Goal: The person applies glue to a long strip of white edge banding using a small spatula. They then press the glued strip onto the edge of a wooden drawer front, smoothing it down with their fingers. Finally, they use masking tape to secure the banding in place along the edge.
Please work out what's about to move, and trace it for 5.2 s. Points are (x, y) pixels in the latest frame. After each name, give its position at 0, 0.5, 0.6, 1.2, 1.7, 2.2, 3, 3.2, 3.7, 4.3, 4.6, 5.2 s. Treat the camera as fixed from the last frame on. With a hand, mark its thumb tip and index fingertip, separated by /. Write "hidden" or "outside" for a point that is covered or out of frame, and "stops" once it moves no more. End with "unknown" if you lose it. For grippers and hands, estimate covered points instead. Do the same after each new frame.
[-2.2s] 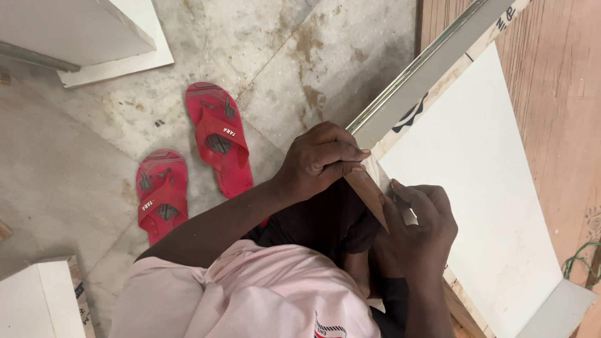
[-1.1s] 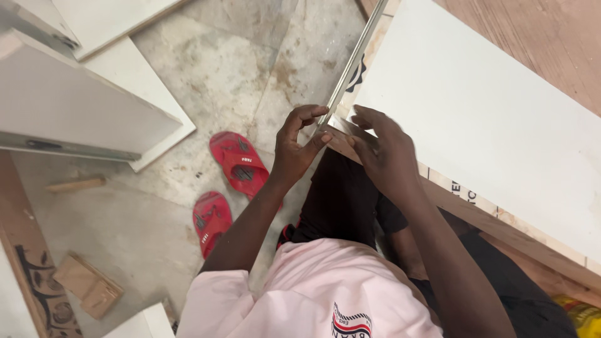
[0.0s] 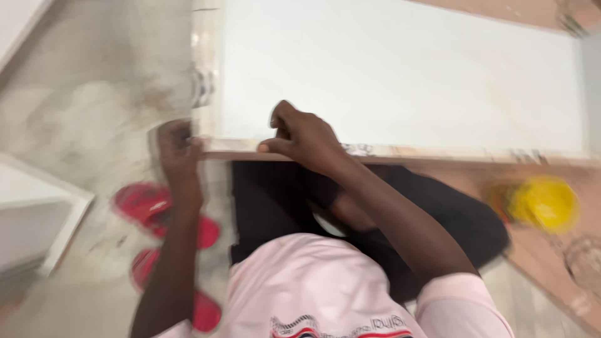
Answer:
roll of masking tape: hidden outside outside (512, 259) (508, 137) (301, 122) (179, 123) (89, 132) (110, 212) (105, 191) (108, 189) (108, 183)
left hand: (200, 141)/(186, 125) (392, 141)/(383, 104) (492, 162)/(478, 115) (497, 154)/(521, 181) (435, 166)/(450, 129) (295, 153)/(288, 137) (227, 118)/(231, 87) (155, 92)/(179, 86) (175, 154)/(168, 156) (180, 130)/(163, 155) (182, 130)/(159, 157) (172, 141)/(150, 154)
right hand: (261, 150)/(279, 129) (433, 158)/(445, 131) (448, 186)/(452, 154) (478, 259)/(490, 260) (503, 172)/(498, 152) (308, 141)/(303, 133) (262, 121)/(266, 111) (287, 64)/(295, 94) (191, 124)/(205, 112) (262, 139)/(271, 136) (235, 133)/(252, 130) (273, 140)/(272, 135)

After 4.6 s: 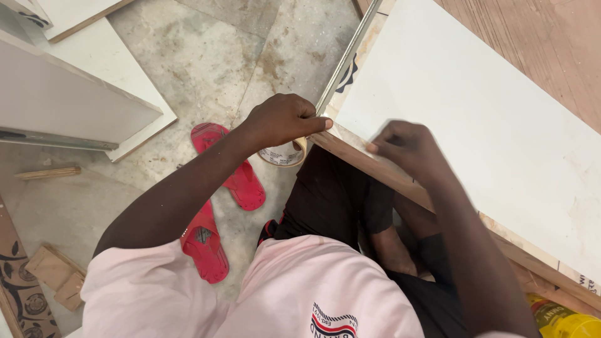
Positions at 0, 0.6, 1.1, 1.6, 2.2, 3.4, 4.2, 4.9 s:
roll of masking tape: (283, 150) (289, 148) (321, 117) (351, 87) (370, 98) hidden (440, 105) hidden
left hand: (330, 124)/(297, 137) (321, 131)/(291, 132) (326, 147)/(342, 123) (335, 153)/(350, 136) (349, 165)/(347, 132) (344, 141)/(351, 115) (408, 170)/(420, 147) (401, 170)/(412, 153)
right hand: (367, 147)/(381, 151) (400, 169)/(399, 164) (373, 161)/(360, 148) (392, 182)/(376, 165) (373, 170)/(350, 149) (436, 184)/(425, 169) (444, 209)/(460, 181) (456, 213)/(480, 186)

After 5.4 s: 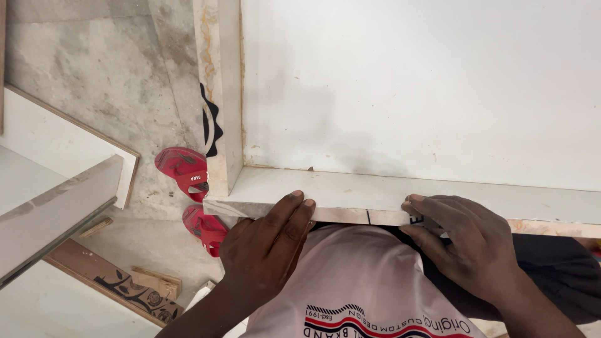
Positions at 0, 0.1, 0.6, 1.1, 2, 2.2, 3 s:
roll of masking tape: hidden hidden hidden (289, 255) (273, 291) (228, 300) (156, 314)
left hand: (302, 222)/(306, 199) (304, 221)/(306, 199) (306, 219)/(308, 200) (312, 253)/(299, 220) (279, 290)/(266, 260) (236, 300)/(220, 282) (175, 315)/(141, 317)
right hand: (403, 230)/(418, 196) (403, 230)/(419, 195) (404, 230)/(420, 196) (434, 232)/(462, 215) (341, 249)/(349, 245) (319, 257)/(325, 249) (265, 233)/(279, 230)

